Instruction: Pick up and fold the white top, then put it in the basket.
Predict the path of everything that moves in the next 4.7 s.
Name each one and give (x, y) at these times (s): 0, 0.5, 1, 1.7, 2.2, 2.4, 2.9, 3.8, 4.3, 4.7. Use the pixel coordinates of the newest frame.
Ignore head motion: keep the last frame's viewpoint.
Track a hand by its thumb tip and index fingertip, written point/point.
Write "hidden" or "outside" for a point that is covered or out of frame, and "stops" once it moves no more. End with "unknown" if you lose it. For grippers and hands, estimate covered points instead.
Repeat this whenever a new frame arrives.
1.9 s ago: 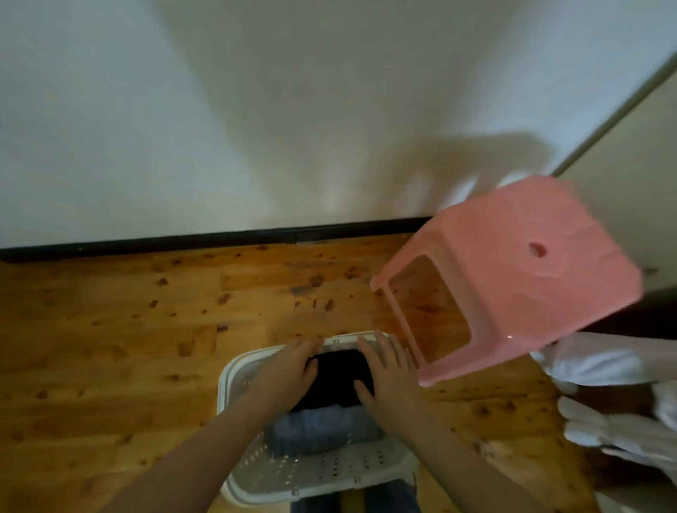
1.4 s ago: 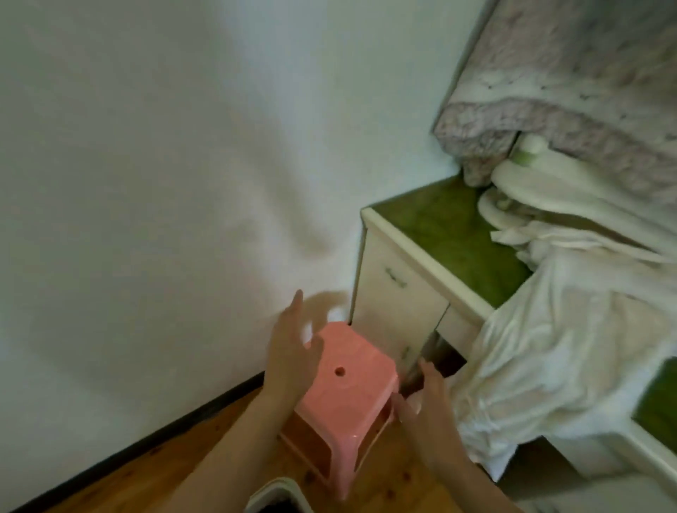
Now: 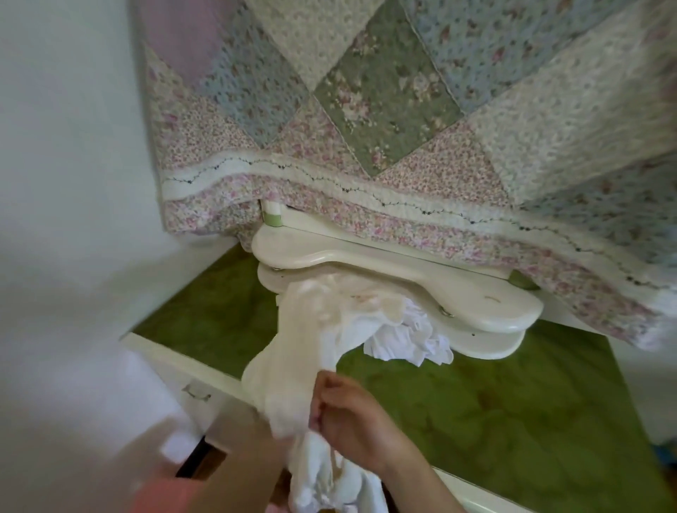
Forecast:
cream long-sleeved top with frilled cuffs: (309, 365) (185, 409) outside hidden hidden hidden hidden hidden hidden outside

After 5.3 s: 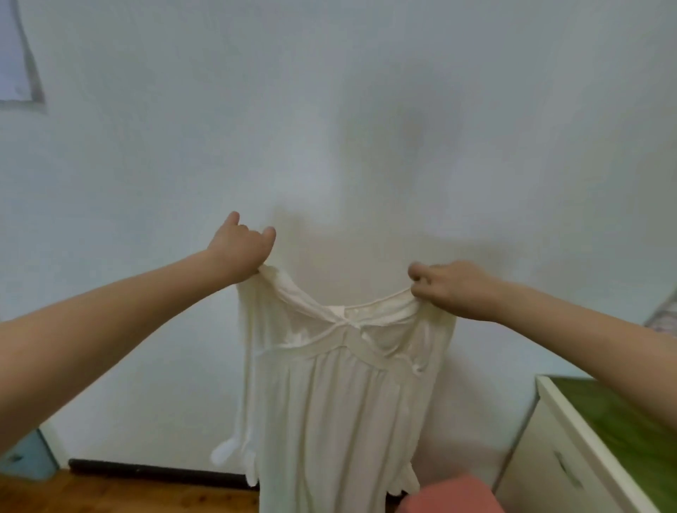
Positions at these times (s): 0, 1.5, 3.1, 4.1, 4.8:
cream long-sleeved top with frilled cuffs: (333, 402) (370, 371) (341, 358) (357, 370) (386, 401)
left hand: (245, 248)/(255, 242) (390, 220)/(387, 228) (371, 222)/(362, 243) (389, 289)/(385, 291) (408, 340)/(393, 257)
right hand: (424, 286)/(418, 284) (370, 240)/(380, 243) (381, 257)/(353, 268) (369, 306)/(388, 247) (381, 328)/(391, 320)

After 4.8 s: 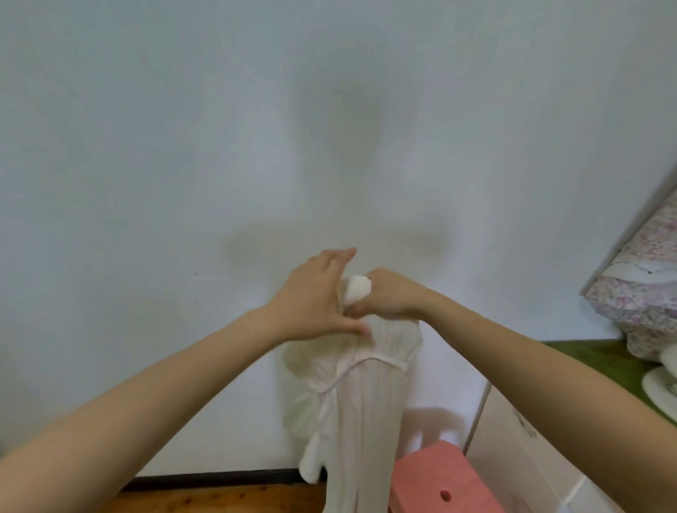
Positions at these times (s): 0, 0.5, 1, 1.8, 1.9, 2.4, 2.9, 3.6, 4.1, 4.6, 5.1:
cream long-sleeved top with frilled cuffs: (354, 386) (344, 387) (344, 383) (347, 389) (341, 383) (349, 386) (359, 363) (343, 363) (359, 353) (336, 340) (350, 356)
left hand: (371, 326)/(353, 248) (342, 317)/(337, 313) (370, 315)/(361, 321) (352, 323)/(354, 312) (352, 321)/(360, 314) (361, 360)/(360, 285) (353, 308)/(341, 296) (358, 305)/(355, 317) (352, 315)/(343, 306) (331, 312)/(335, 315) (367, 311)/(346, 262)
right hand: (346, 317)/(356, 308) (339, 295)/(351, 276) (357, 325)/(354, 296) (349, 328)/(361, 277) (361, 353)/(357, 277) (369, 342)/(367, 325) (346, 300)/(350, 286) (364, 333)/(356, 305) (362, 313)/(361, 309) (350, 366)/(320, 285) (354, 327)/(344, 278)

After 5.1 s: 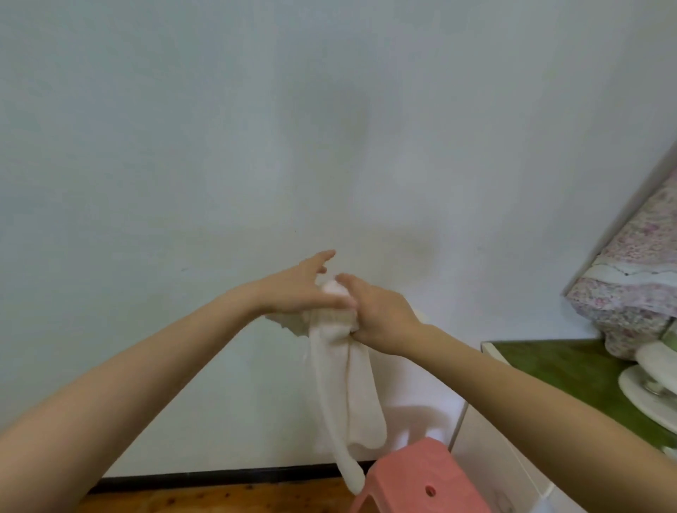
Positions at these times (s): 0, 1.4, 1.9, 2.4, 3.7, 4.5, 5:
cream long-sleeved top with frilled cuffs: (341, 349) (336, 339) (356, 349) (348, 343) (332, 339) (306, 481) outside
left hand: (358, 304)/(337, 257) (348, 350)/(337, 275) (330, 320)/(346, 293) (346, 322)/(342, 290) (309, 339)/(290, 331) (288, 481)/(293, 473) outside
right hand: (345, 321)/(336, 272) (339, 320)/(332, 281) (343, 338)/(332, 328) (343, 337)/(348, 301) (346, 358)/(375, 287) (331, 462)/(327, 457) outside

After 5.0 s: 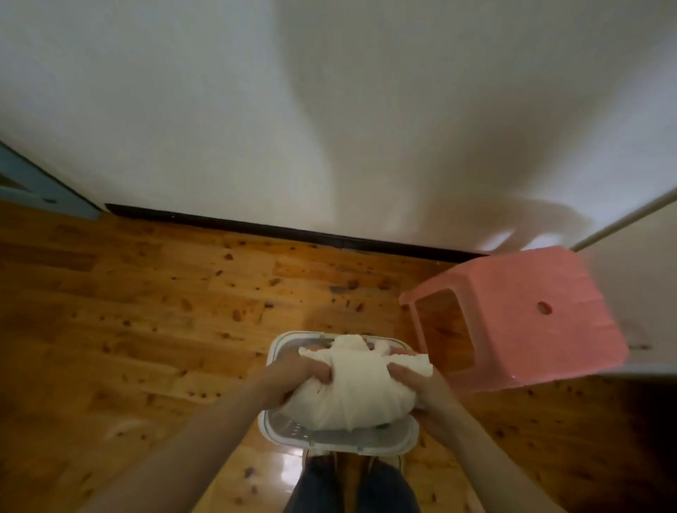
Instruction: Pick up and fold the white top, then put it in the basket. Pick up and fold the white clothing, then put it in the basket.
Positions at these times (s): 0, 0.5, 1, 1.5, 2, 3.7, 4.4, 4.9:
cream long-sleeved top with frilled cuffs: (354, 386) (337, 408) (326, 406) (321, 403) (331, 401) hidden hidden hidden
left hand: (334, 382)/(338, 358) (321, 400)/(330, 388) (312, 387)/(315, 389) (325, 419)/(332, 388) (345, 376)/(342, 354) outside outside unknown
right hand: (381, 367)/(388, 351) (359, 398)/(361, 390) (347, 398)/(356, 393) (354, 401)/(352, 395) (359, 383)/(373, 360) outside outside unknown

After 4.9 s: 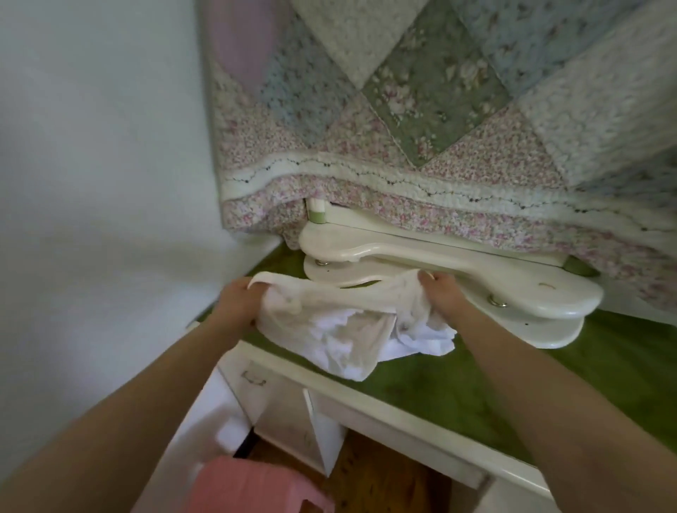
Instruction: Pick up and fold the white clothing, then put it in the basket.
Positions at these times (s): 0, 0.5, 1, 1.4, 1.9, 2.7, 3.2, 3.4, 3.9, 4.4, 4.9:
white ruched long-sleeved shirt: (354, 320) outside hidden hidden hidden hidden hidden hidden hidden hidden hidden
left hand: (263, 278)/(269, 286) outside unknown
right hand: (419, 274)/(417, 292) outside unknown

